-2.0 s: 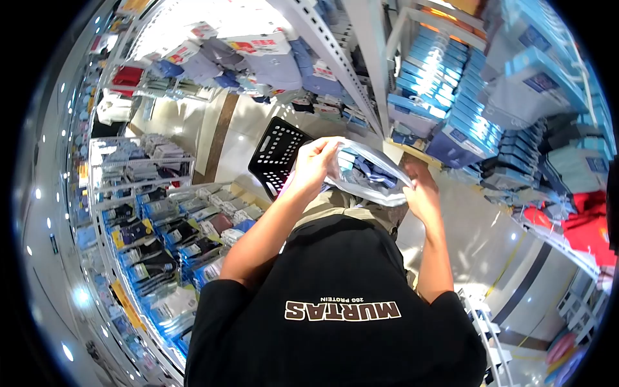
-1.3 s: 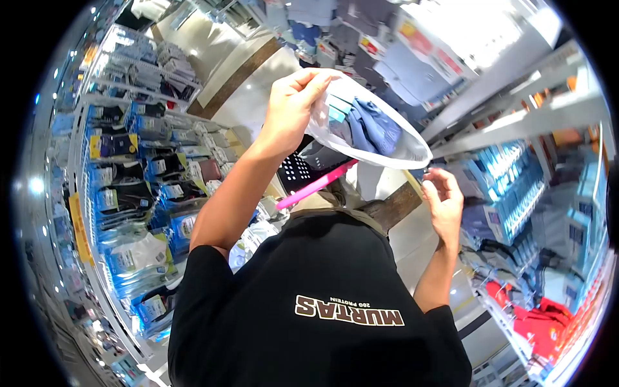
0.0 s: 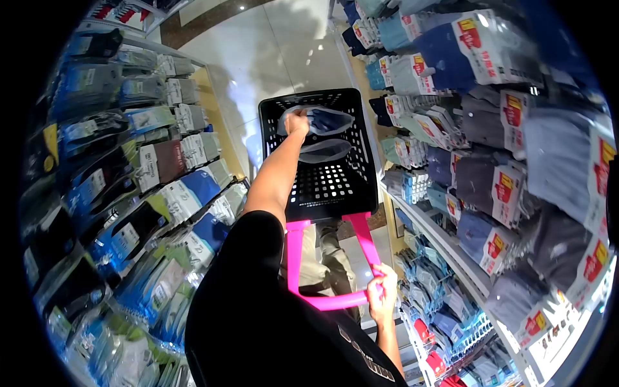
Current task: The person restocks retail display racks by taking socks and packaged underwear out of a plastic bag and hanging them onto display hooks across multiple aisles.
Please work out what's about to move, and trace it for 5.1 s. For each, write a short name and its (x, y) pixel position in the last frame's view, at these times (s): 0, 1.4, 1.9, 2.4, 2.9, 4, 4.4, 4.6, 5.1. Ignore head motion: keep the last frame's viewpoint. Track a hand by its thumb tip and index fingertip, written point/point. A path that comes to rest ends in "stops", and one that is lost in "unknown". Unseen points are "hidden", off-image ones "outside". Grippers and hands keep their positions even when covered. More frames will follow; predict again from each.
clear plastic bag of folded underwear: (321, 120) (275, 109) stops
black shopping basket with pink handle: (317, 155) (304, 131) (295, 104) (292, 98) (277, 82) (246, 49) (229, 59) (224, 50) (200, 24)
translucent white plastic bag: (323, 151) (321, 160) (332, 122) (294, 97) (259, 82) (173, 90) (210, 161) (195, 164) (180, 92)
left hand: (304, 110)/(303, 111) (309, 175)/(309, 173) (319, 139)/(314, 150) (280, 162)/(283, 172) (286, 131)/(290, 138) (180, 183)/(189, 189) (201, 211)/(210, 219) (166, 202)/(189, 207) (166, 102)/(174, 110)
right hand: (369, 285)/(373, 284) (371, 256)/(371, 262) (372, 209)/(369, 214) (301, 203)/(317, 195) (331, 129)/(349, 138) (274, 33)/(292, 35) (253, 21)/(275, 24) (227, 14)/(259, 15) (176, 4)/outside

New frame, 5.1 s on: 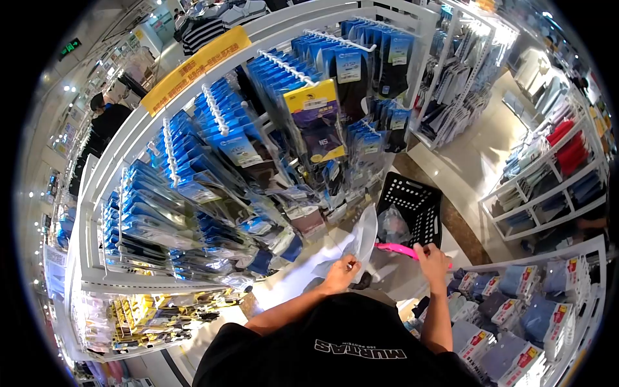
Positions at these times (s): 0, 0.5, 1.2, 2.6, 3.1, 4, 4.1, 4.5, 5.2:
black shopping basket with pink handle: (410, 213) (418, 197) stops
translucent white plastic bag: (362, 240) (380, 231) (365, 215) (383, 213) (384, 223) (362, 243) (362, 243) (367, 241) (354, 247)
blue-topped pack of dark socks: (349, 79) (349, 79) (349, 79) (349, 79) (349, 79) (353, 79) (358, 88) (353, 91) (362, 224)
small bunch of blue-topped sock packs: hidden hidden hidden hidden hidden (331, 59) (331, 59) (331, 59) (346, 73)
left hand: (359, 264)/(354, 264) (360, 249)/(356, 251) (358, 231)/(359, 227) (348, 216)/(344, 216) (362, 224)/(357, 216) (342, 251)/(336, 239) (342, 250)/(337, 239) (345, 248)/(341, 238) (325, 252)/(320, 245)
right hand: (418, 246)/(425, 252) (416, 222)/(424, 222) (379, 207)/(381, 190) (375, 211)/(381, 214) (386, 117)/(384, 102) (348, 81)/(349, 66) (353, 79)/(354, 65) (349, 87)/(346, 75) (349, 78)/(346, 69)

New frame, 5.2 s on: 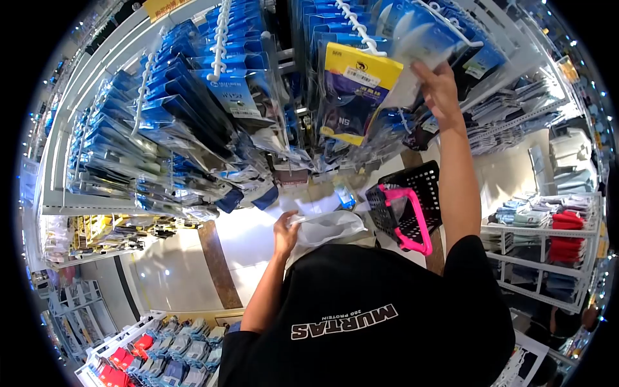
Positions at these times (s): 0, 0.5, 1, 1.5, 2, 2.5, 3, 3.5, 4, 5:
translucent white plastic bag: (329, 229) (336, 225) (355, 218) (361, 226) (359, 250) (328, 234) (327, 214) (328, 211) (340, 218) (359, 233)
blue-topped pack of dark socks: (344, 195) (344, 195) (344, 195) (344, 195) (344, 195) (344, 195) (344, 195) (341, 196) (350, 219) (406, 247)
small bunch of blue-topped sock packs: (416, 53) (468, 113) (391, 186) (401, 218) (359, 248) (332, 224) (330, 209) (328, 208) (346, 213) (356, 222)
left hand: (298, 223)/(295, 213) (310, 220)/(309, 211) (331, 196)/(330, 199) (342, 205)/(344, 214) (349, 233)/(354, 237) (313, 220)/(313, 221) (321, 211)/(320, 211) (322, 209)/(322, 208) (331, 210)/(330, 209) (339, 216)/(338, 220)
right hand: (416, 62)/(417, 48) (465, 121)/(465, 100) (391, 203)/(395, 182) (393, 230)/(402, 213) (355, 252)/(358, 239) (362, 217)/(362, 218) (344, 211)/(353, 209) (340, 206)/(347, 204) (344, 229)/(351, 222) (417, 251)/(417, 242)

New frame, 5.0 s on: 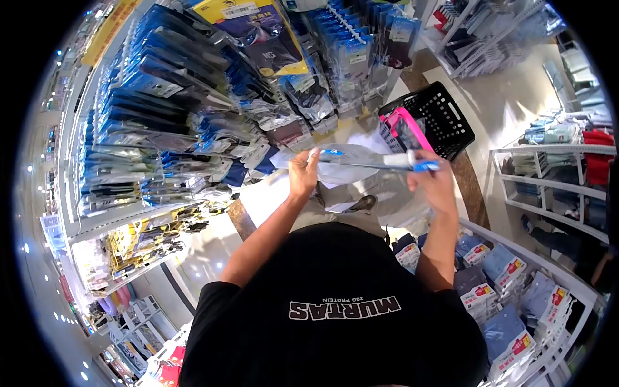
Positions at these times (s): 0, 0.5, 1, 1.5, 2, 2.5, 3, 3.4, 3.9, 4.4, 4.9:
translucent white plastic bag: (346, 166) (353, 185) (351, 157) (338, 139) (345, 132) (354, 131) (358, 129) (354, 129) (353, 111) (357, 114) (346, 122)
blue-topped pack of dark socks: (387, 165) (352, 176) (344, 158) (324, 142) (342, 138) (353, 137) (358, 137) (350, 138) (349, 120) hidden hidden
small bunch of blue-topped sock packs: (334, 153) (349, 167) (344, 149) (325, 135) (337, 133) (345, 134) (350, 133) (344, 132) (343, 117) hidden hidden
bunch of blue-topped light gray sock packs: hidden hidden outside outside outside outside outside outside (389, 10) (357, 78) (349, 104)
left hand: (317, 152)/(320, 158) (336, 165)/(345, 168) (326, 143)/(334, 149) (312, 127)/(321, 130) (308, 140)/(317, 137) (323, 138)/(329, 135) (324, 139)/(330, 136) (321, 136)/(329, 133) (317, 116)/(326, 117) (323, 105)/(329, 104) (308, 111)/(320, 106)
right hand: (408, 170)/(407, 159) (358, 183)/(365, 163) (369, 126)/(370, 116) outside outside outside outside outside (417, 21)/outside (376, 89)/(364, 54) (364, 113)/(347, 83)

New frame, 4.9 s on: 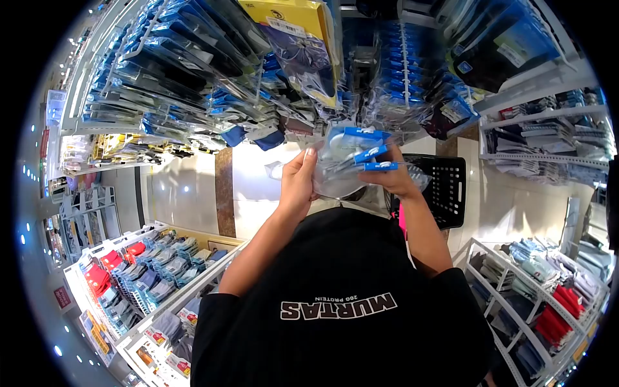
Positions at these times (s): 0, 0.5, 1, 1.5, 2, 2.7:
translucent white plastic bag: (339, 177) (337, 181) (341, 182) (349, 188) stops
bunch of blue-topped light gray sock packs: (356, 155) (355, 166) (368, 168) (378, 171) (384, 163) (377, 174)
left hand: (311, 149)/(326, 147) (308, 152)/(324, 160) (312, 155)/(329, 152) (322, 165)/(341, 163) stops
right hand: (359, 179)/(365, 139) (363, 195)/(363, 137) (389, 189)/(401, 156) (402, 185)/(410, 154) (403, 175)/(413, 144) (401, 191)/(408, 149)

